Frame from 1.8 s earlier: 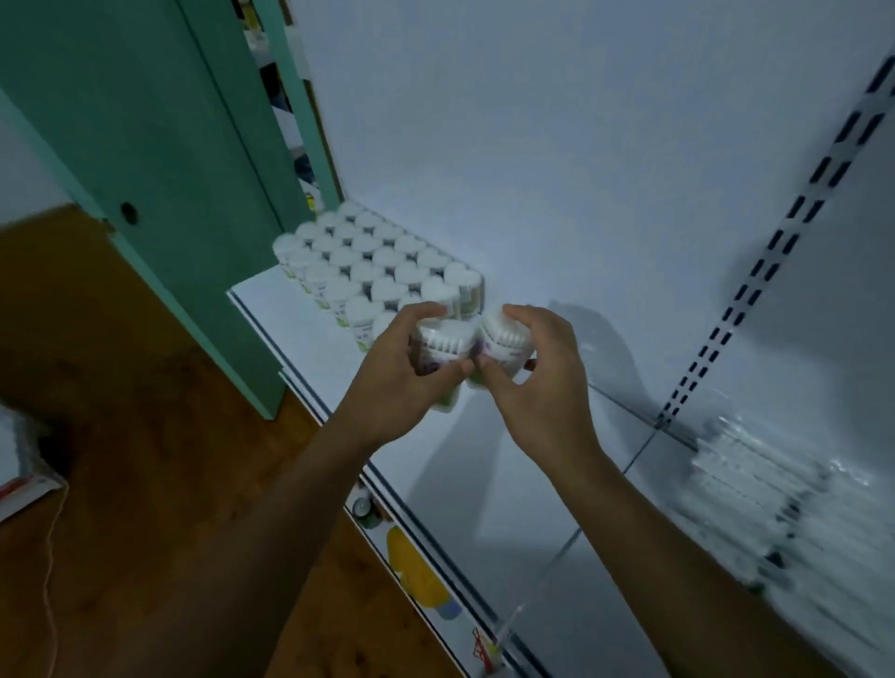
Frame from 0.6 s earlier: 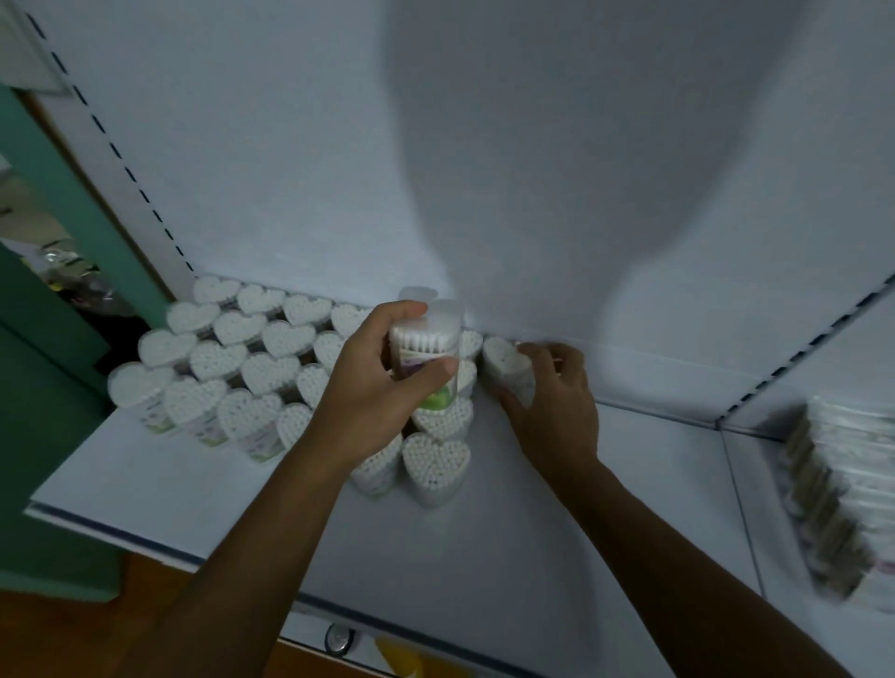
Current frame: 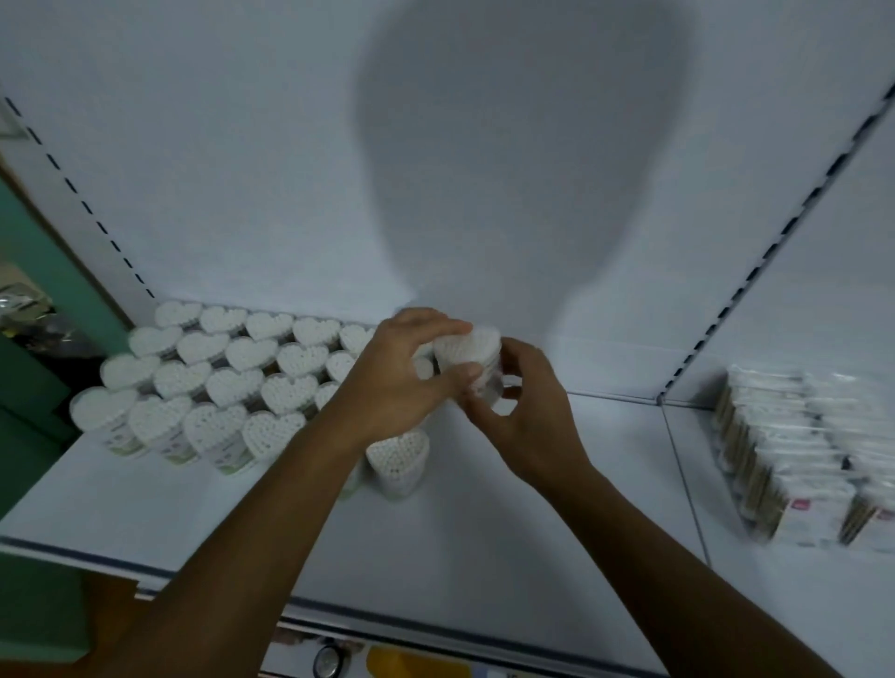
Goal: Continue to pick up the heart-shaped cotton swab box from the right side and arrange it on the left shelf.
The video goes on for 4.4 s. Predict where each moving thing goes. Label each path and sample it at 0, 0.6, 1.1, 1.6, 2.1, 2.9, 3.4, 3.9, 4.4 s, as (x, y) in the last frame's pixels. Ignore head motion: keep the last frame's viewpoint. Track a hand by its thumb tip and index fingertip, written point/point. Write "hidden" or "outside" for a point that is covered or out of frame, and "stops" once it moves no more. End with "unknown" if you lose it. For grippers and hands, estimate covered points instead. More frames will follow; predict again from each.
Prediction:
heart-shaped cotton swab box: (470, 361) (467, 389) (467, 387) hidden hidden hidden hidden hidden hidden
left hand: (479, 366)/(474, 328) (458, 397)/(454, 381) (459, 385)/(459, 367) (535, 369)/(522, 335) outside outside outside outside outside
right hand: (455, 392)/(484, 345) (443, 420)/(479, 388) (446, 420)/(479, 398) (520, 418)/(569, 353) outside outside outside outside outside

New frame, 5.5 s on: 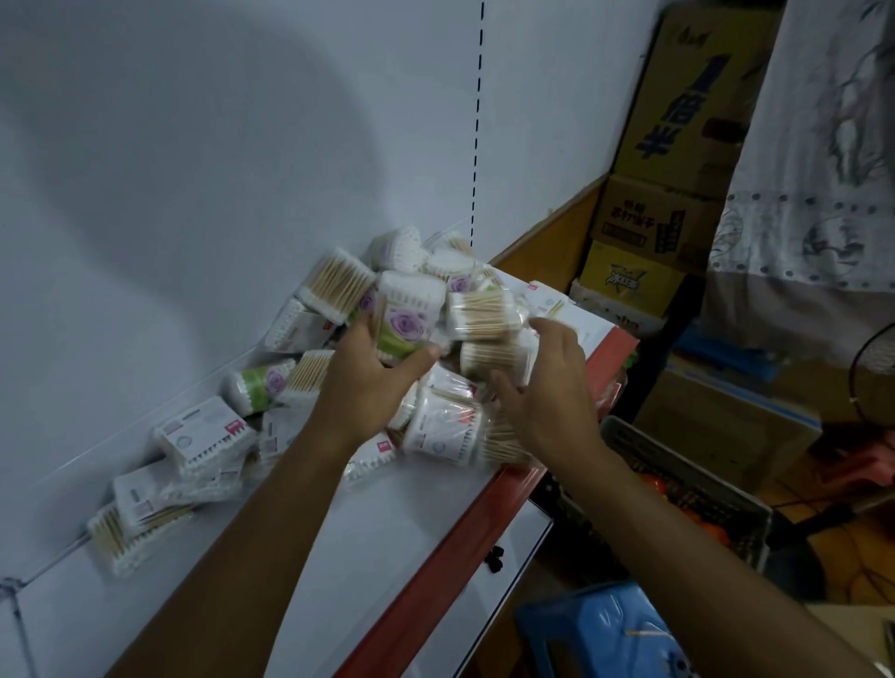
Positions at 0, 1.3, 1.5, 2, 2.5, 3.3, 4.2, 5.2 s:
heart-shaped cotton swab box: (496, 359) (477, 378) (453, 382) (128, 587) hidden hidden hidden hidden
heart-shaped cotton swab box: (407, 316) (394, 342) (374, 348) (14, 521) hidden hidden hidden hidden
left hand: (436, 348)/(413, 318) (428, 367)/(407, 348) (409, 366)/(386, 352) (87, 504)/(44, 518) unknown
right hand: (493, 373)/(526, 317) (494, 366)/(498, 346) (467, 366)/(470, 342) (126, 525)/(161, 481) unknown

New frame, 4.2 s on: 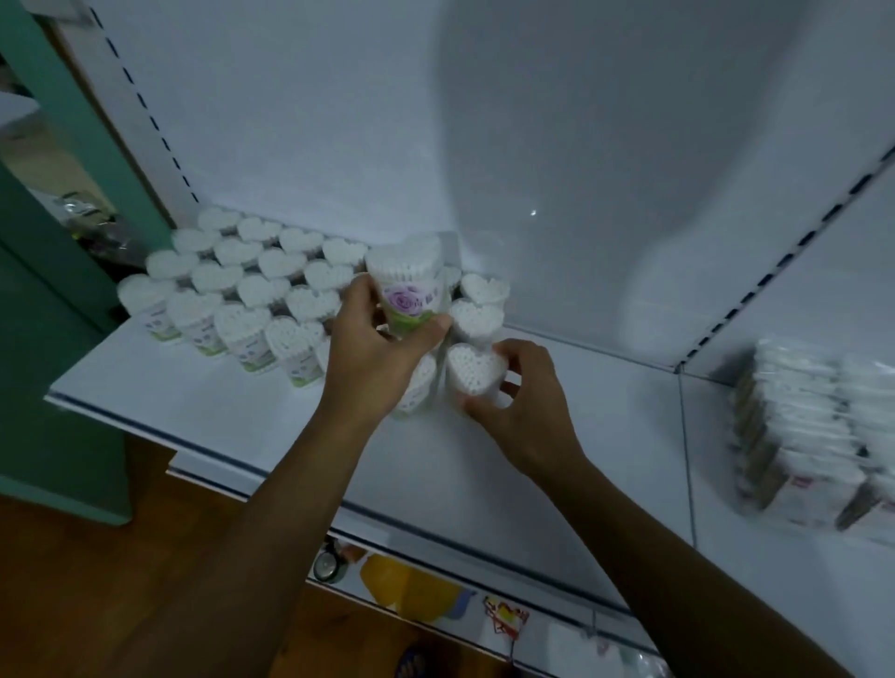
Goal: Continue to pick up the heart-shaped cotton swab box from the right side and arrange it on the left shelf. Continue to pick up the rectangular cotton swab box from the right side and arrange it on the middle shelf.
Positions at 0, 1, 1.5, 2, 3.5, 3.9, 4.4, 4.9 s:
heart-shaped cotton swab box: (475, 373) (472, 359) (469, 351) (469, 351) hidden hidden hidden hidden
heart-shaped cotton swab box: (408, 284) (464, 368) (461, 396) (469, 393) hidden hidden hidden hidden
left hand: (448, 320)/(410, 285) (476, 377)/(457, 317) (466, 414)/(455, 380) (484, 417)/(463, 362) outside outside outside outside
right hand: (456, 396)/(491, 350) (449, 409)/(487, 351) (444, 426)/(480, 402) (436, 431)/(478, 399) outside outside outside outside

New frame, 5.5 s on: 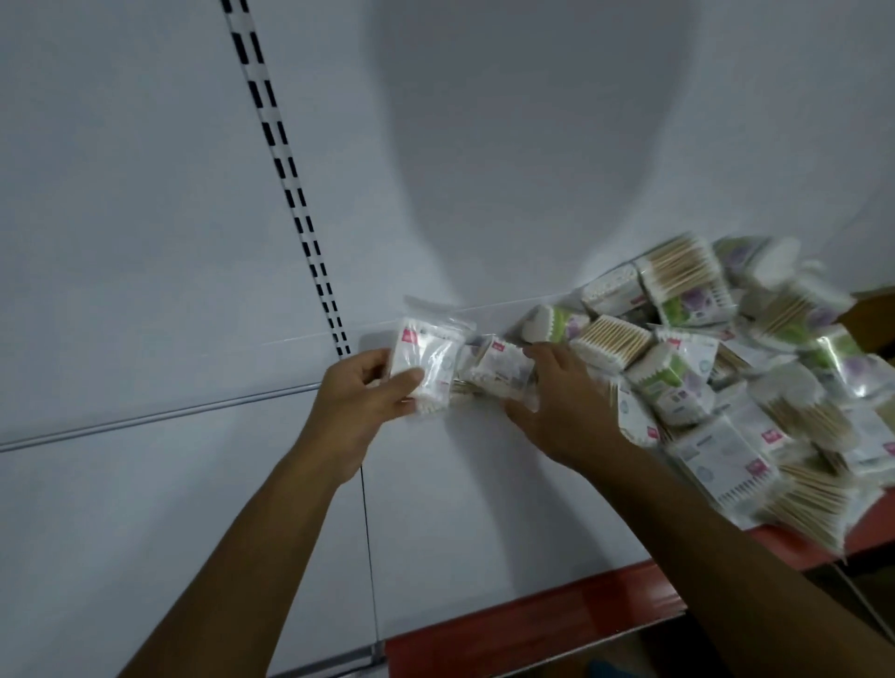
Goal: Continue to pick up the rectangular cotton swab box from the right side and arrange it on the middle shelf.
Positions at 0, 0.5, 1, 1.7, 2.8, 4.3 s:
rectangular cotton swab packet: (427, 361) (376, 340) (367, 351) (334, 384) outside outside
rectangular cotton swab packet: (499, 368) (477, 365) (416, 425) (367, 479) outside outside
rectangular cotton swab packet: (461, 366) (461, 366) (461, 366) (441, 371) (107, 535) outside
left hand: (417, 373)/(419, 358) (379, 351)/(380, 344) (366, 361)/(370, 355) (335, 394)/(337, 389) (56, 557)/(8, 540) outside
right hand: (503, 395)/(523, 354) (497, 393)/(490, 362) (448, 468)/(422, 422) (433, 393)/(447, 360) (123, 530)/(141, 506) outside

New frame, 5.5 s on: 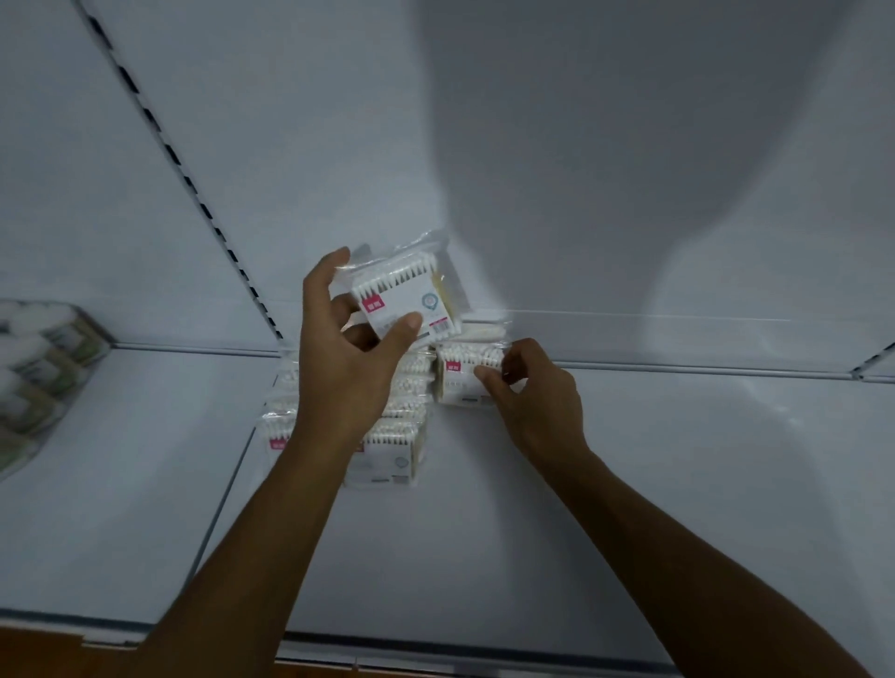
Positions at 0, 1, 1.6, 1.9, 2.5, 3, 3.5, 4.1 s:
rectangular cotton swab packet: (406, 298) (467, 397) (454, 388) (447, 383) stops
rectangular cotton swab packet: (470, 373) (478, 353) hidden hidden hidden hidden hidden hidden
left hand: (417, 320)/(356, 254) (451, 396)/(455, 365) (503, 369)/(493, 332) (717, 375)/(677, 318) outside outside outside outside
right hand: (480, 364)/(502, 366) (481, 405)/(502, 402) (500, 398)/(532, 366) (649, 415)/(685, 360) outside outside outside outside

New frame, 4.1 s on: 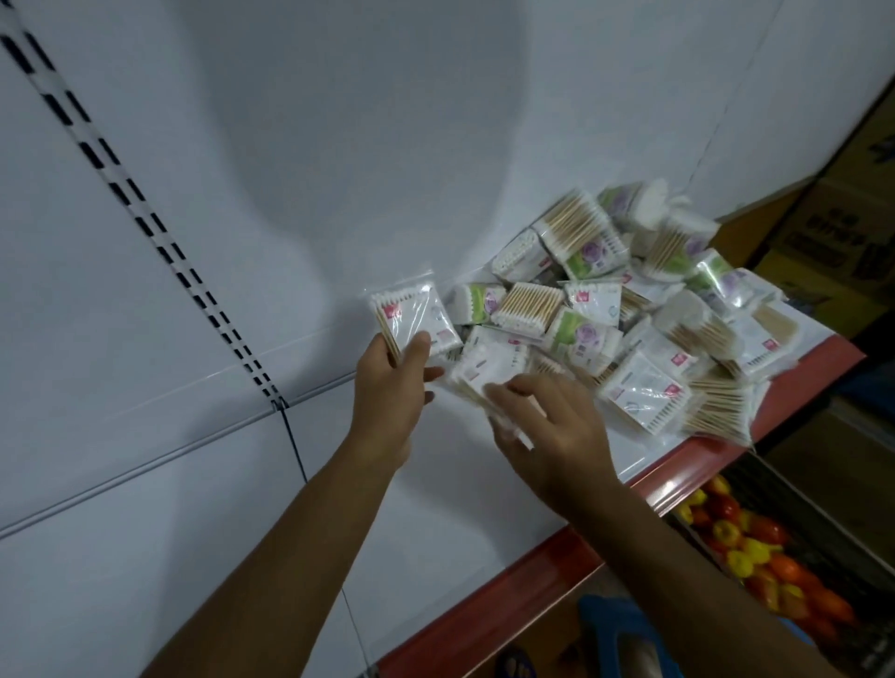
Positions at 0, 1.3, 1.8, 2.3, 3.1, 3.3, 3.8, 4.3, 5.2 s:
rectangular cotton swab packet: (414, 319) (343, 340) (193, 417) outside outside outside outside outside outside
rectangular cotton swab packet: (489, 370) (371, 454) (239, 549) outside outside outside outside outside outside
rectangular cotton swab packet: hidden (365, 371) (62, 543) outside hidden outside hidden hidden hidden
left hand: (420, 334)/(422, 325) (345, 363)/(350, 349) (202, 450)/(205, 425) outside outside outside outside outside outside
right hand: (496, 402)/(499, 383) (421, 396)/(405, 374) (280, 470)/(265, 405) (65, 540)/(53, 491) outside outside outside outside outside

